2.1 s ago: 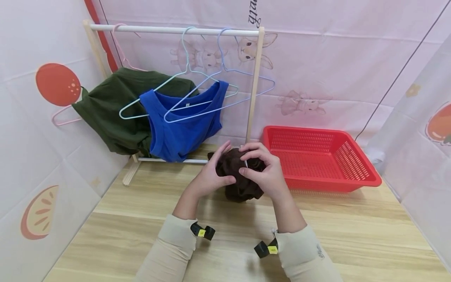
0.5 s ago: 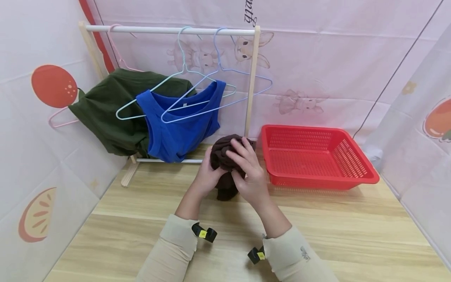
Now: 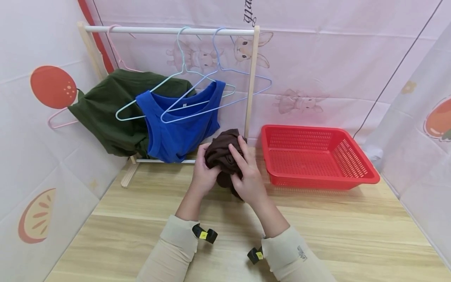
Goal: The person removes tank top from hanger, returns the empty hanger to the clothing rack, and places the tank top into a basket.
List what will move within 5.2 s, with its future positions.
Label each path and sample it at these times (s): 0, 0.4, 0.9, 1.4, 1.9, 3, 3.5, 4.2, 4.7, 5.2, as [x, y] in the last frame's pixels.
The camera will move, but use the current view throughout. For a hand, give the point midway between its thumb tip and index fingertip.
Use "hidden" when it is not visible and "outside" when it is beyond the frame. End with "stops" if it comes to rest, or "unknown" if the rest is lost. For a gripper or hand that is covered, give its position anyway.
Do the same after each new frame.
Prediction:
brown tank top: [225, 158] [226, 157] [234, 157] [239, 155] [240, 155] [241, 159] [235, 161] [233, 161] [225, 156] [226, 157]
left hand: [218, 153] [217, 156] [228, 161] [234, 158] [223, 146] [232, 156] [231, 155] [228, 155] [218, 152] [219, 150]
right hand: [228, 157] [225, 162] [236, 157] [243, 155] [243, 157] [237, 163] [229, 168] [224, 168] [220, 181] [234, 167]

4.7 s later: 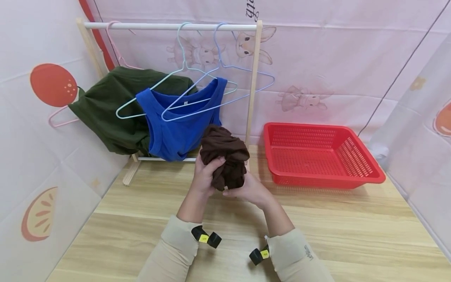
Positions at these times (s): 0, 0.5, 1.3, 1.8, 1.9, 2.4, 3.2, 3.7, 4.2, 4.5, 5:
brown tank top: [226, 155] [227, 155] [234, 157] [242, 156] [243, 156] [245, 160] [242, 170] [241, 168] [230, 160] [232, 162] [239, 166]
left hand: [219, 151] [220, 149] [230, 153] [237, 156] [237, 156] [239, 153] [241, 158] [239, 156] [228, 153] stops
right hand: [221, 180] [236, 166] [244, 150] [238, 155] [237, 155] [242, 160] [241, 165] [242, 159] [234, 152] [232, 155] [236, 154]

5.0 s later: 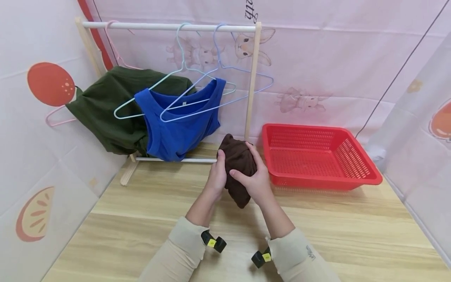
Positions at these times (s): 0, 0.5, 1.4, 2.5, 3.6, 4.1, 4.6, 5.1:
brown tank top: [237, 167] [258, 158] [289, 143] [284, 155] stops
left hand: [225, 152] [244, 139] [276, 151] [277, 159] stops
right hand: [235, 155] [257, 145] [288, 128] [284, 147] [280, 156] [282, 157] unknown

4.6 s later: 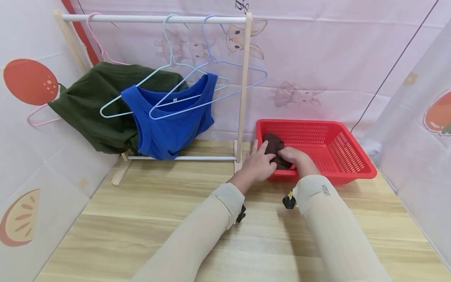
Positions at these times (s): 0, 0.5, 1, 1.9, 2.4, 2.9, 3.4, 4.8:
left hand: [272, 158] [272, 156] [268, 150] [222, 136] [194, 127] [174, 104] [157, 71] [168, 67]

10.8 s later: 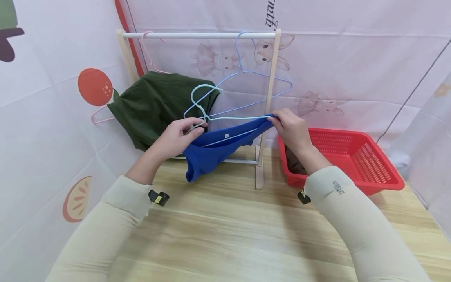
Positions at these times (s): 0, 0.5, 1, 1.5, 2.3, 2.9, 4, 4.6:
blue tank top: [222, 146] [221, 145] [221, 146] [221, 142] [224, 145] [224, 152] [216, 154] [217, 155]
mint green hanger: [211, 129] [211, 129] [214, 131] [212, 129] [215, 130] [221, 123] [224, 116] [227, 118]
left hand: [202, 127] [204, 124] [209, 124] [205, 120] [207, 121] [213, 113] [215, 104] [219, 110]
right hand: [266, 117] [266, 117] [267, 118] [269, 114] [271, 120] [259, 129] [216, 149] [222, 149]

